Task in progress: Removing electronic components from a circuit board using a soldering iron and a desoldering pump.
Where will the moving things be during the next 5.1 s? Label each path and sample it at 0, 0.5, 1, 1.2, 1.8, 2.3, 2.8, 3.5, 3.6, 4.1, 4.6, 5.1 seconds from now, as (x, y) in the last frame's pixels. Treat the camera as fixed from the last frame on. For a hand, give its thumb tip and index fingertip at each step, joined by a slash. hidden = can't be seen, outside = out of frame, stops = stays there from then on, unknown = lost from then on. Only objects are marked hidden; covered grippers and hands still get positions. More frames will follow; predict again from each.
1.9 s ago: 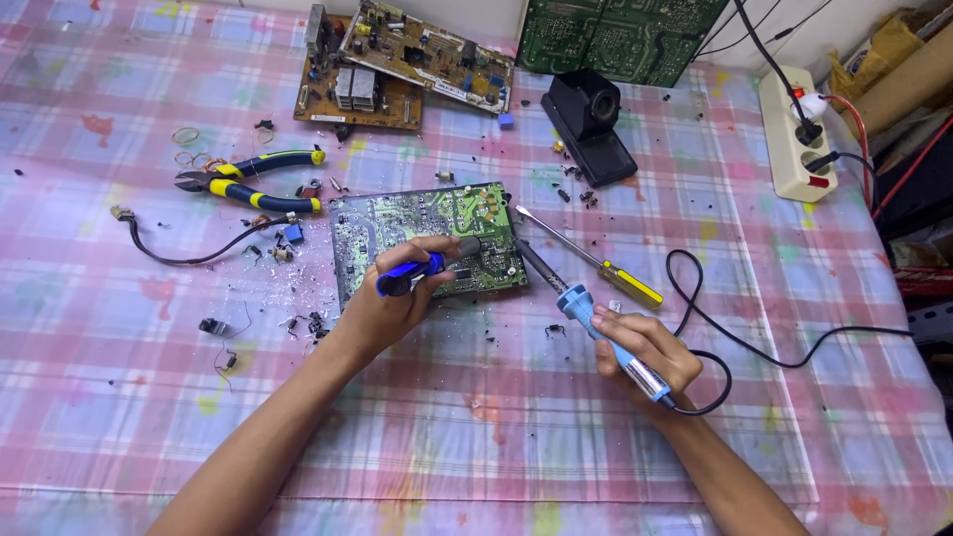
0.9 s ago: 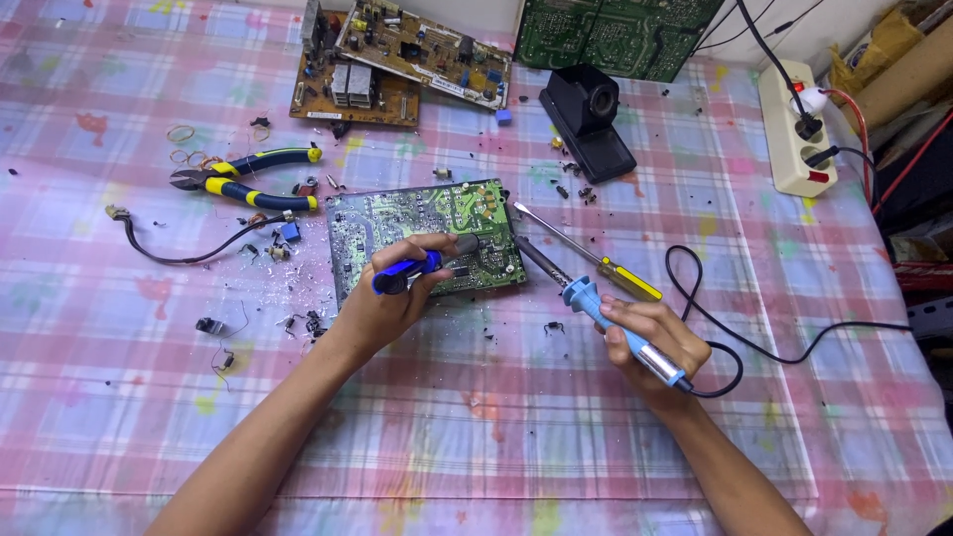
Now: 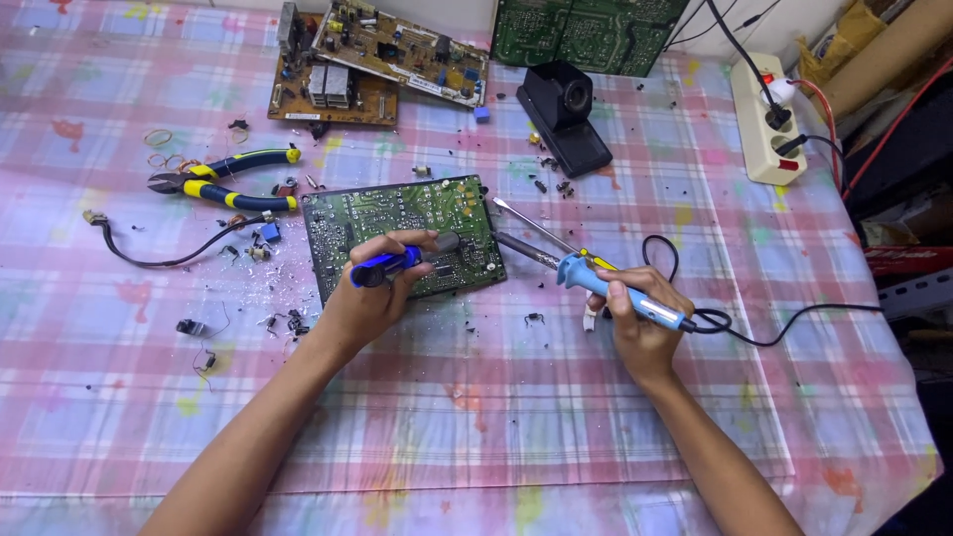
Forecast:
light blue soldering iron: (593, 280) (596, 271) (605, 259) (599, 260) (602, 259) (605, 258) (594, 224) (598, 233) (599, 234) (597, 235) (644, 219) (621, 230)
blue and silver desoldering pump: (407, 258) (408, 258) (403, 256) (401, 254) (405, 258) (432, 278) (429, 276) (429, 268) (427, 267) (425, 265) (399, 287) (369, 289)
left hand: (438, 259)/(407, 246) (435, 261)/(404, 247) (432, 258)/(399, 243) (429, 257)/(397, 243) (432, 262)/(402, 249) (460, 289)/(432, 277) (461, 280)/(432, 269) (458, 267)/(429, 256) (458, 267)/(429, 256) (454, 271)/(425, 261) (450, 298)/(452, 292) (408, 310)/(420, 300)
right hand: (613, 277)/(598, 283) (621, 265)/(601, 265) (638, 257)/(621, 253) (630, 259)/(615, 254) (636, 253)/(620, 251) (635, 244)/(618, 251) (613, 207)/(605, 214) (624, 215)/(610, 221) (626, 215)/(611, 223) (621, 217)/(607, 224) (679, 208)/(660, 211) (660, 213)/(638, 218)

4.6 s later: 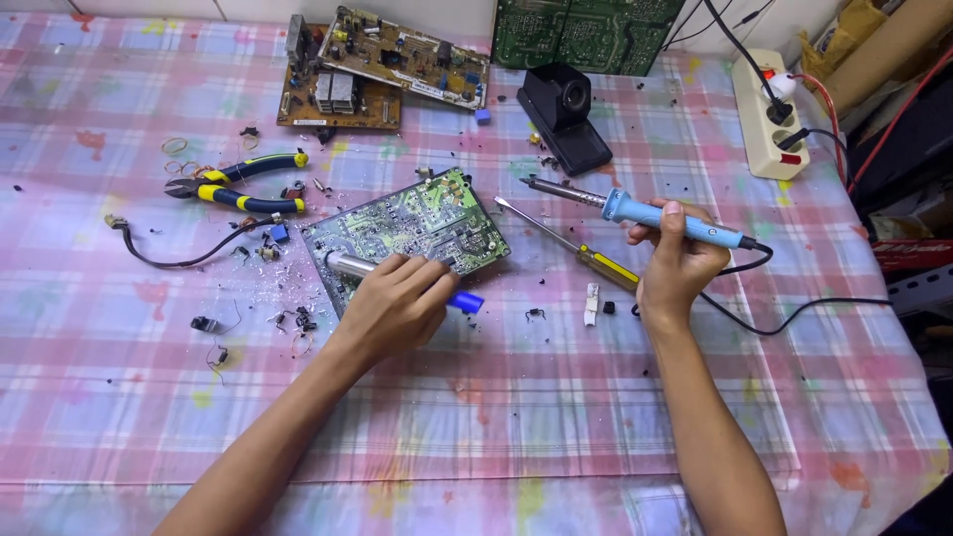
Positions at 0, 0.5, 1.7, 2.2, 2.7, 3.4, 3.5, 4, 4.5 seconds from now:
light blue soldering iron: (637, 211) (615, 223) (594, 239) (596, 238) (595, 237) (544, 200) (526, 197) (506, 182) (610, 217)
blue and silver desoldering pump: (399, 281) (371, 284) (372, 284) (371, 284) (377, 288) stops
left hand: (448, 291)/(450, 286) (410, 305)/(420, 294) (424, 291)/(427, 295) (423, 290)/(425, 294) (424, 291)/(432, 295) (432, 298)/(434, 305) (431, 297)/(433, 306) (419, 300)/(430, 299) (430, 291)/(429, 293)
right hand: (671, 200)/(654, 203) (652, 204)/(632, 210) (630, 214)/(611, 227) (633, 212)/(615, 228) (628, 213)/(612, 225) (540, 174)/(544, 190) (516, 181)/(528, 189) (496, 172)/(504, 181) (635, 193)/(625, 207)

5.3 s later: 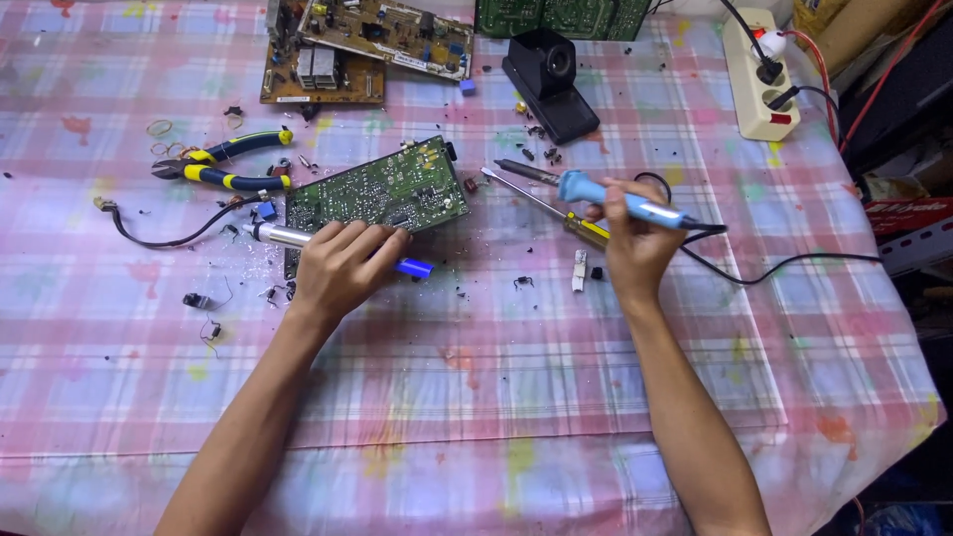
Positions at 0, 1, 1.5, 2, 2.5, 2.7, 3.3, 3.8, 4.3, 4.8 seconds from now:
light blue soldering iron: (596, 192) (690, 187) (684, 189) (680, 188) (679, 189) (681, 187) (682, 183) (655, 189) (615, 216) (602, 221)
blue and silver desoldering pump: (338, 249) (346, 89) (347, 76) (345, 75) (349, 78) (354, 82) (441, 268) (433, 248) (409, 218) (410, 223)
green circuit board with brown component side: (375, 205) (387, 132) (381, 130) (380, 128) (381, 128) (379, 131) (429, 230) (422, 211) (412, 204) (408, 207)
left hand: (403, 240)/(401, 238) (390, 91)/(391, 59) (390, 79)/(390, 35) (391, 80)/(389, 35) (386, 75)/(390, 41) (391, 78)/(397, 48) (490, 270)/(487, 272) (481, 251)/(481, 250) (442, 221)/(420, 210) (447, 221)/(425, 215)
right hand: (609, 185)/(600, 189) (727, 178)/(703, 185) (721, 176)/(696, 186) (718, 175)/(695, 183) (716, 176)/(695, 182) (718, 174)/(695, 182) (720, 172)/(698, 173) (693, 174)/(673, 178) (654, 189)/(635, 205) (638, 199)/(621, 215)

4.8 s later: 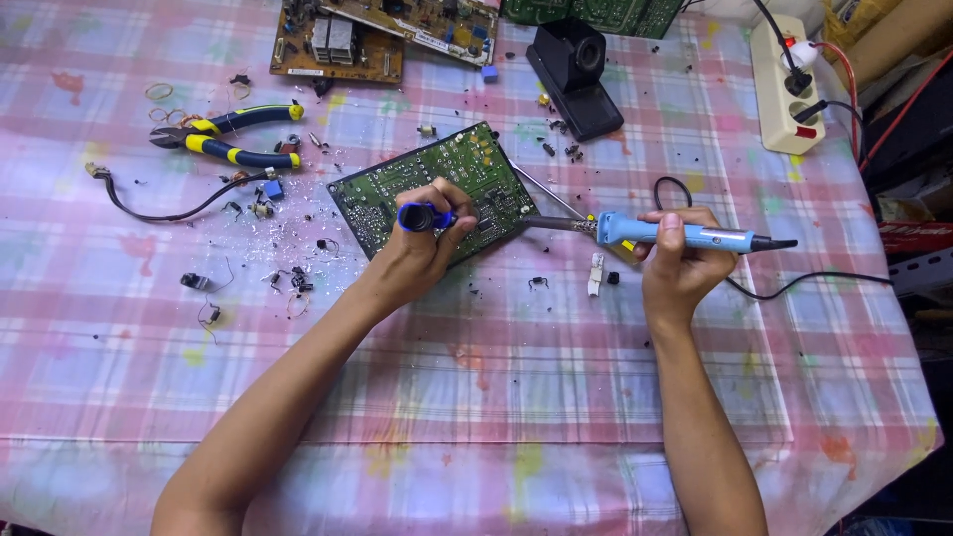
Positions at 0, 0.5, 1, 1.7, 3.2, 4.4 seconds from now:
light blue soldering iron: (631, 229) (626, 227) (589, 178) (623, 203) (626, 212) (623, 212)
blue and silver desoldering pump: (432, 219) (430, 217) (423, 205) (442, 217) (371, 210) (383, 246)
left hand: (470, 218)/(449, 211) (470, 220)/(450, 213) (460, 210)/(443, 203) (480, 225)/(463, 215) (419, 206)/(388, 177) (435, 260)/(362, 254)
right hand: (673, 210)/(650, 224) (665, 208)/(644, 221) (573, 165)/(582, 169) (635, 180)/(626, 190) (649, 193)/(637, 207) (645, 197)/(633, 204)

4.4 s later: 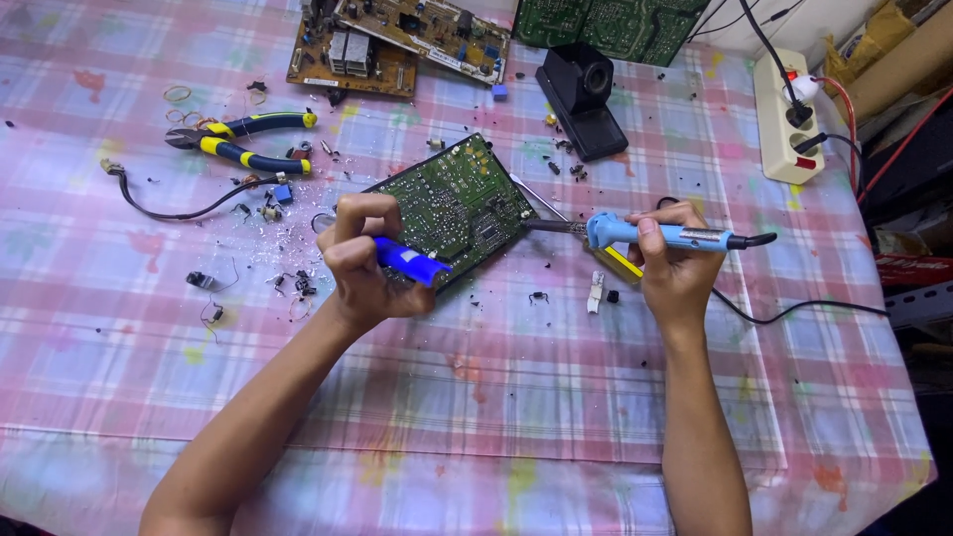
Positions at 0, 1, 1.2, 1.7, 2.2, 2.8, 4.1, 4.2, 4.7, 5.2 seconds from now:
light blue soldering iron: (625, 232) (633, 247) (632, 249) (632, 250) (638, 244) (669, 99) (671, 117) stops
blue and silver desoldering pump: (390, 255) (381, 254) (377, 233) (400, 243) (401, 244) (415, 223) (467, 258) (472, 254) (483, 257) (411, 202)
left hand: (440, 271)/(369, 262) (406, 243)/(408, 215) (400, 237)/(418, 210) (379, 211)/(416, 264) (367, 208)/(403, 205) (390, 183)/(405, 179) (506, 274)/(492, 234) (507, 271)/(494, 231) (509, 278)/(500, 239) (433, 209)/(422, 196)
right hand: (647, 219)/(636, 225) (658, 228)/(645, 241) (660, 229)/(648, 242) (660, 228)/(647, 243) (669, 219)/(659, 236) (691, 85)/(683, 94) (653, 184)/(651, 177) (655, 184)/(653, 177) (653, 183)/(651, 176) (630, 188)/(626, 184)

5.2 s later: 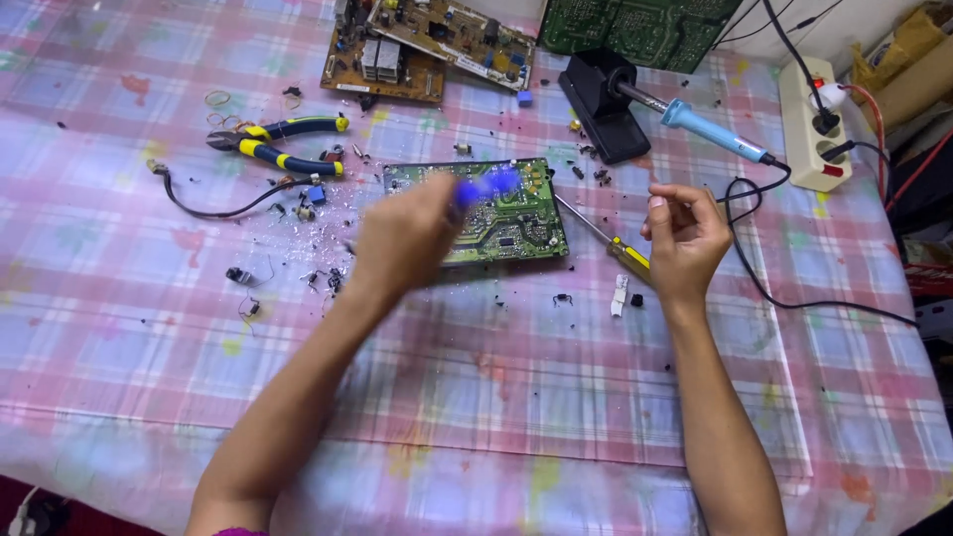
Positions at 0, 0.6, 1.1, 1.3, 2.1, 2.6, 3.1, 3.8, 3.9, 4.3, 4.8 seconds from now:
blue and silver desoldering pump: (442, 204) (366, 175) (321, 148) (353, 168) (350, 169) (444, 251) (560, 205) (505, 260) (509, 254) (540, 253) (540, 253)
green circuit board with brown component side: (475, 213) (477, 213) (461, 166) stops
round black electronic component: hidden hidden (422, 223) (422, 223) (465, 256) (490, 275) stops
left hand: (464, 211)/(453, 198) (414, 176)/(379, 184) (368, 130)/(341, 142) (418, 191)/(386, 167) (407, 167)/(382, 162) (493, 265)/(483, 237) (265, 95)/(209, 78) outside outside (568, 292)/(578, 298) (540, 241)/(540, 235)
right hand: (658, 193)/(653, 189) (525, 255)/(531, 260) (509, 176)/(527, 194) (506, 192)/(514, 206) (443, 261)/(440, 261) (491, 277)/(498, 229) (563, 238)/(572, 232) (523, 272)/(522, 248) (518, 271)/(522, 244) (649, 198)/(596, 186) (665, 200)/(655, 181)

